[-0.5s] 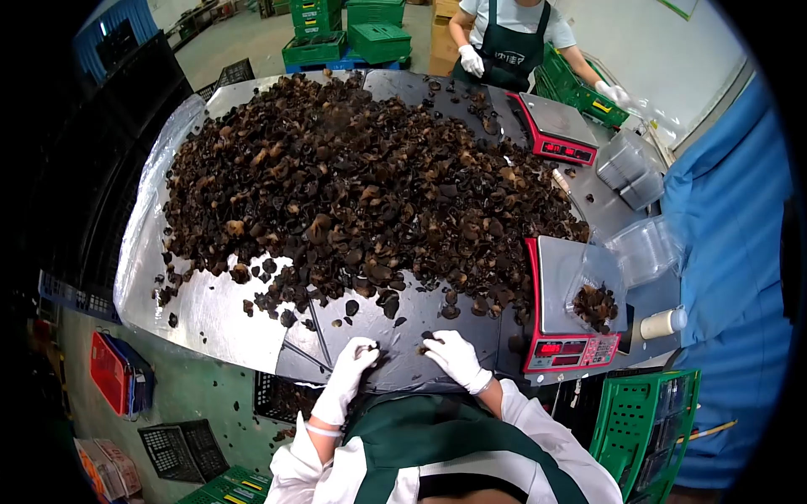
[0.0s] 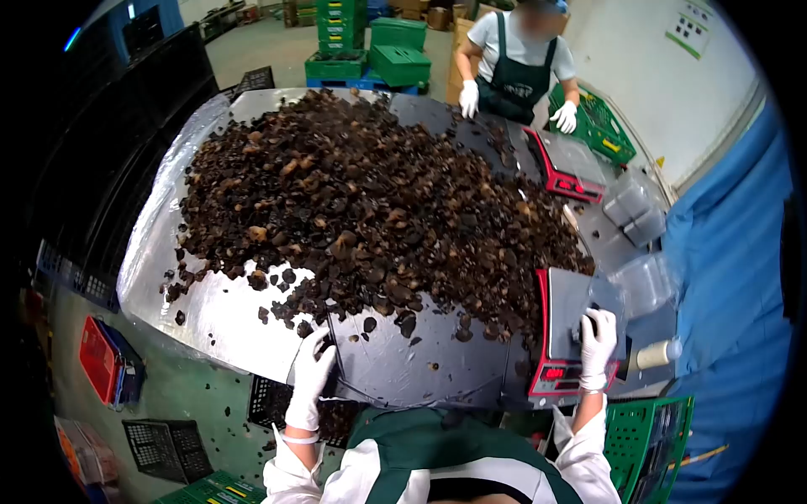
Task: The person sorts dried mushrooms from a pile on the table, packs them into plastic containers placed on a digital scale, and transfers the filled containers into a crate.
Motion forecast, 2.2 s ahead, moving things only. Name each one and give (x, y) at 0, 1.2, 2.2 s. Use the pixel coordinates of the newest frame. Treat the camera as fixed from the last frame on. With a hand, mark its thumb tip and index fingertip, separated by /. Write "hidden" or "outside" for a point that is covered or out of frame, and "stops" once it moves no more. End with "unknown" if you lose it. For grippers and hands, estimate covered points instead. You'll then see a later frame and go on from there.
small bunch of dried mushrooms: hidden (440, 334) (433, 369)
left hand: (336, 352)/(328, 333) (440, 367)/(446, 337) (418, 382)/(416, 360)
right hand: (583, 320)/(587, 316) (463, 355)/(459, 353) (457, 342)/(456, 326)

